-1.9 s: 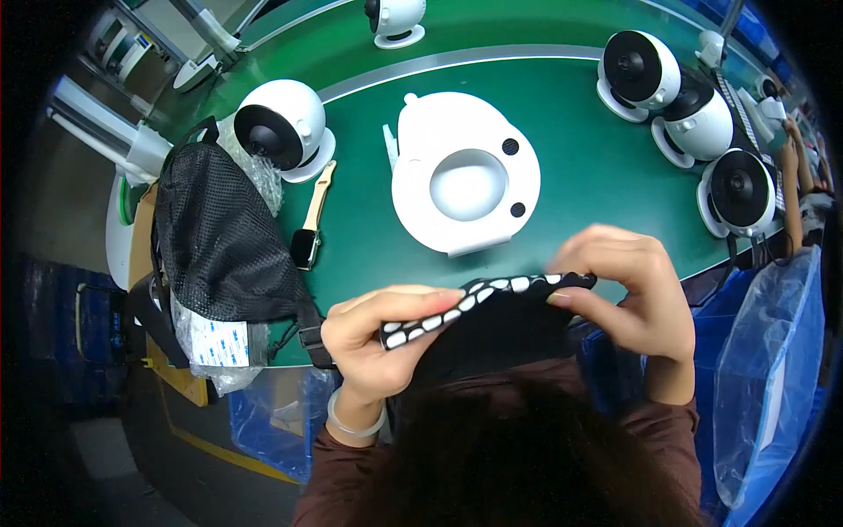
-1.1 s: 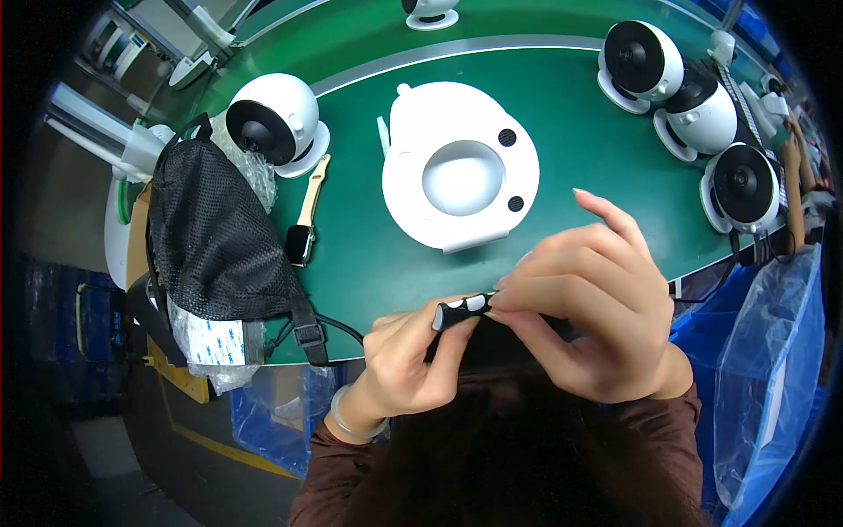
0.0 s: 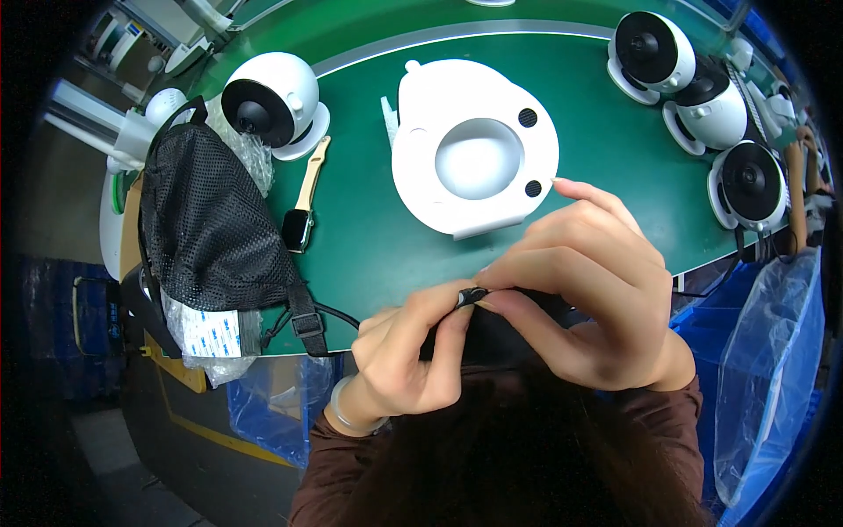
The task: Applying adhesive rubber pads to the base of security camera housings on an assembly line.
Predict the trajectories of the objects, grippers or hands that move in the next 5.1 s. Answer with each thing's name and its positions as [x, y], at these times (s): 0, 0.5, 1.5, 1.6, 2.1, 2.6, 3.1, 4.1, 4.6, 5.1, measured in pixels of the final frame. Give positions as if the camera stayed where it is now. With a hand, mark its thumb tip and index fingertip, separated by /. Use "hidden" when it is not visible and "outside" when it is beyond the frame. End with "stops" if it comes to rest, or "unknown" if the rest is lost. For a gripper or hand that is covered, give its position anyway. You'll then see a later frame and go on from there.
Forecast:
black sheet of adhesive pads: [490, 332] [485, 327] [487, 291] [485, 293] [462, 313] [473, 319] [464, 313] [477, 276] [477, 276] [489, 276]
white security camera housing: [474, 146] [474, 146] [472, 139] [471, 140] [470, 147] [470, 147] [470, 147] [463, 130] [461, 131] [473, 134]
left hand: [452, 307]/[462, 284] [449, 296]/[454, 275] [450, 257]/[448, 236] [450, 257]/[448, 236] [418, 295]/[414, 276] [430, 291]/[421, 283] [422, 281]/[413, 269] [434, 225]/[427, 205] [434, 227]/[427, 208] [431, 227]/[429, 200]
right hand: [506, 292]/[508, 282] [502, 279]/[506, 277] [491, 207]/[492, 202] [486, 209]/[488, 200] [506, 283]/[491, 244] [496, 275]/[496, 268] [490, 268]/[488, 264] [446, 138]/[458, 121] [445, 141]/[456, 128] [444, 135]/[458, 111]

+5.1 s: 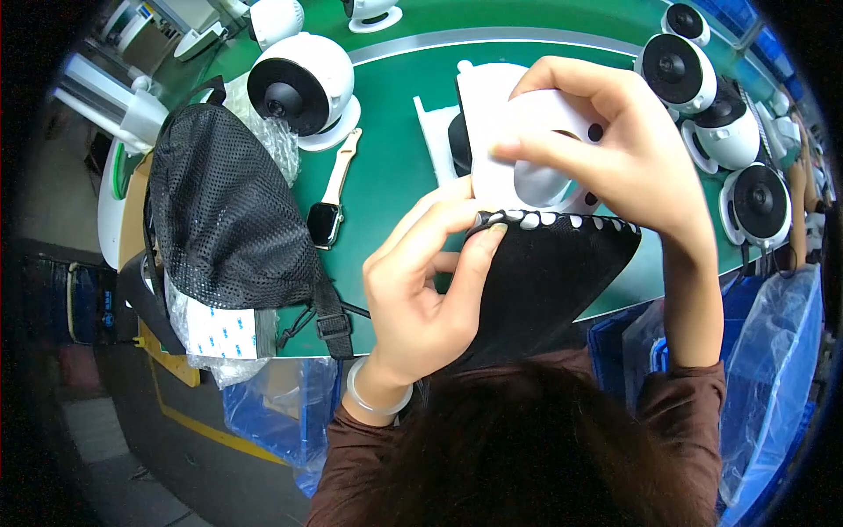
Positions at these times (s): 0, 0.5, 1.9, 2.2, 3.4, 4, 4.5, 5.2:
black sheet of adhesive pads: [543, 279] [531, 278] [518, 320] [517, 316] [558, 336] [559, 329] [551, 284] [548, 291]
white security camera housing: [533, 138] [578, 97] outside outside outside hidden hidden hidden
white security camera housing: [373, 12] [373, 12] outside [538, 9] [577, 136] [577, 136] [569, 128] [559, 139]
round black rubber pad: hidden hidden hidden hidden hidden hidden [647, 165] [529, 192]
left hand: [486, 228]/[487, 200] [462, 240]/[474, 214] [453, 306]/[458, 293] [464, 295]/[465, 281] [508, 314]/[508, 294] [518, 292]/[523, 275] [519, 230]/[522, 211] [533, 248]/[538, 222]
right hand: [511, 136]/[521, 114] [576, 10]/[585, 45] [453, 19]/[465, 5] outside [579, 309]/[597, 283] [585, 289]/[591, 281] [659, 168]/[661, 152] [556, 188]/[558, 182]

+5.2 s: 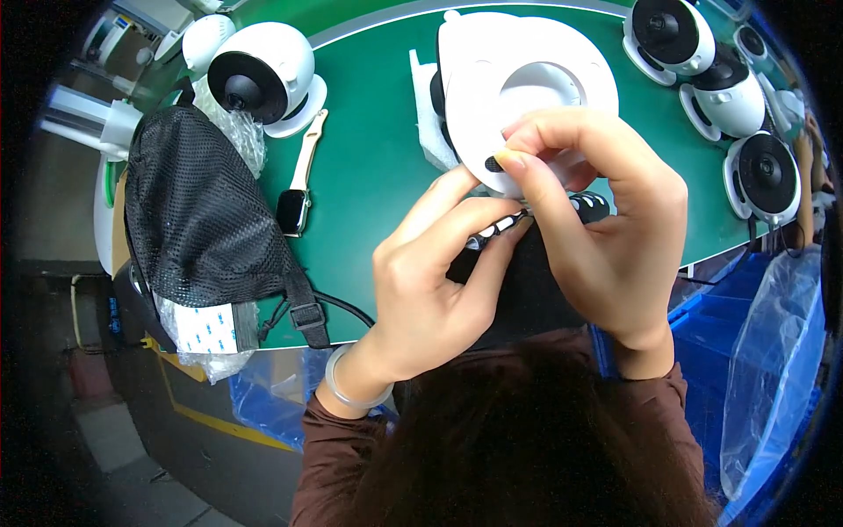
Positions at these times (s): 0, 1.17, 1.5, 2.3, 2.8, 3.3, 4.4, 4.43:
black sheet of adhesive pads: [527, 277] [498, 292] [503, 317] [516, 276] [532, 263] [530, 263] [516, 300] [520, 299]
round black rubber pad: [494, 163] [449, 178] stops
round black rubber pad: hidden hidden hidden [615, 149] [590, 151] [581, 150] stops
left hand: [509, 228]/[512, 198] [441, 282]/[446, 258] [474, 292]/[485, 264] [456, 250]/[470, 225] [492, 220]/[493, 195] [490, 221]/[490, 196] [472, 265]/[484, 245] [470, 263]/[480, 243]
right hand: [529, 157]/[531, 150] [556, 252]/[561, 192] [551, 292]/[551, 261] [630, 150]/[634, 146] [598, 146]/[601, 138] [587, 146]/[600, 145] [555, 262]/[563, 251] [560, 263]/[569, 254]

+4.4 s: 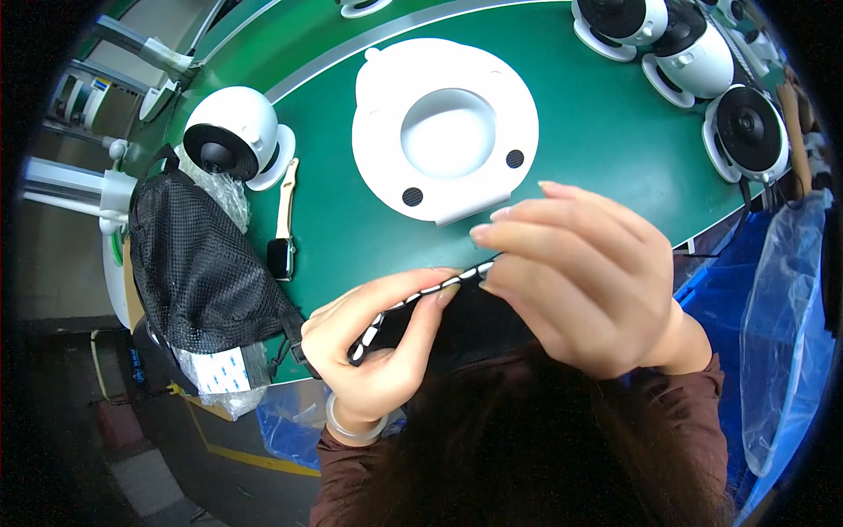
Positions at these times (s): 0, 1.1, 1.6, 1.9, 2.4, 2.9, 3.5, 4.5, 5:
black sheet of adhesive pads: [474, 320] [463, 293] [468, 290] [466, 291] [441, 330] [445, 334] [427, 300] [449, 297] [454, 290]
white security camera housing: [445, 128] [438, 135] [428, 138] [421, 136] [432, 137] [432, 137] [432, 137] [419, 140] [449, 123]
round black rubber pad: [412, 196] [412, 196] [412, 196] [412, 196] [412, 196] [412, 196] [412, 196] [412, 196] [463, 210]
round black rubber pad: hidden [492, 97] [492, 97] [462, 106] [484, 104] [484, 104] [484, 104] [484, 104] hidden
round black rubber pad: hidden hidden hidden hidden hidden hidden [531, 219] [391, 143] hidden
left hand: [429, 292]/[430, 274] [423, 269]/[419, 250] [425, 262]/[420, 246] [427, 255]/[423, 241] [388, 329]/[381, 312] [399, 324]/[394, 308] [379, 279]/[365, 262] [429, 283]/[416, 255] [427, 281]/[417, 257]
right hand: [510, 279]/[510, 272] [511, 69]/[510, 46] [478, 82]/[477, 102] [451, 106]/[466, 114] [514, 303]/[504, 242] [506, 288]/[503, 279] [517, 217]/[520, 191] [410, 113]/[394, 65] [431, 119]/[433, 98]

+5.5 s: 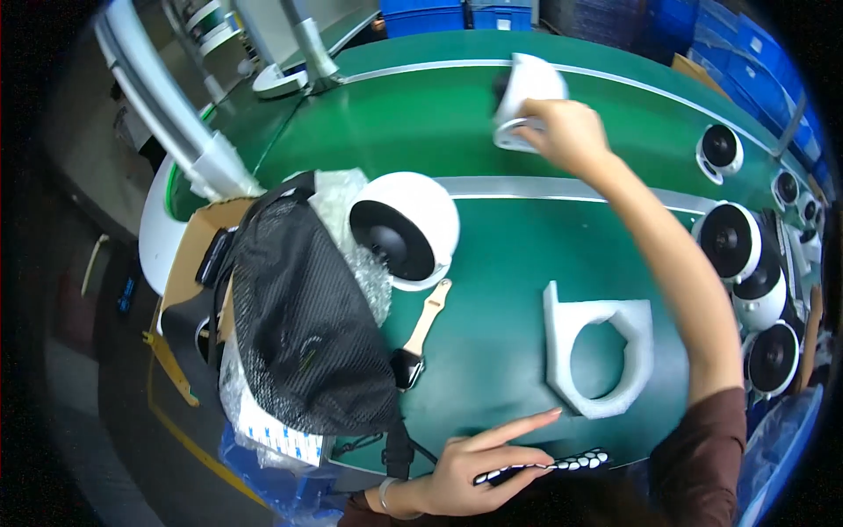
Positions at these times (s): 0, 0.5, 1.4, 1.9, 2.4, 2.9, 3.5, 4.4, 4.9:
black sheet of adhesive pads: [560, 474] [554, 479] [560, 487] [564, 485] [536, 443] [524, 454] [520, 451] [494, 451] [495, 449]
white security camera housing: [529, 100] [530, 111] [733, 165] stops
round black rubber pad: hidden hidden hidden hidden [651, 456] [620, 401] hidden hidden hidden
left hand: [537, 470]/[545, 460] [525, 469]/[532, 457] [533, 457]/[532, 450] [543, 461]/[535, 455] [519, 418]/[511, 405] [500, 432]/[494, 418] [500, 431]/[495, 415] [471, 419]/[464, 403] [470, 418]/[464, 402]
right hand: [530, 135]/[532, 120] [562, 162]/[538, 150] [611, 467]/[621, 457] [626, 453]/[635, 453] [642, 454]/[659, 444] [629, 400]/[628, 395] [599, 409]/[609, 403] [581, 413]/[588, 399] [579, 416]/[589, 403]

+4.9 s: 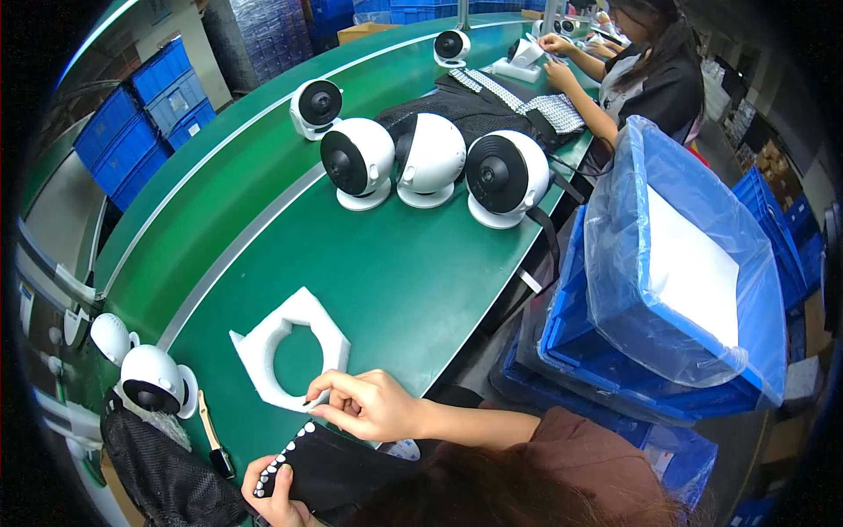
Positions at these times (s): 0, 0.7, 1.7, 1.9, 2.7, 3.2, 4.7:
black sheet of adhesive pads: [332, 472] [335, 467] [344, 477] [351, 473] [335, 464] [345, 465] [343, 465]
white security camera housing: [112, 337] [112, 337] [125, 305] [131, 295] [128, 380] [157, 479] [225, 443]
round black rubber pad: hidden hidden hidden hidden [155, 263] [194, 374] [296, 427]
left hand: [282, 466]/[270, 458] [299, 466]/[285, 459] [333, 475]/[324, 462] [341, 479]/[330, 464] [320, 468]/[310, 459] [326, 453]/[314, 444] [332, 445]/[321, 436]
right hand: [319, 409]/[313, 396] [318, 401]/[314, 394] [179, 321]/[168, 321] [173, 317]/[162, 308] [203, 314]/[158, 257] [278, 406]/[197, 356] [308, 417]/[307, 405]

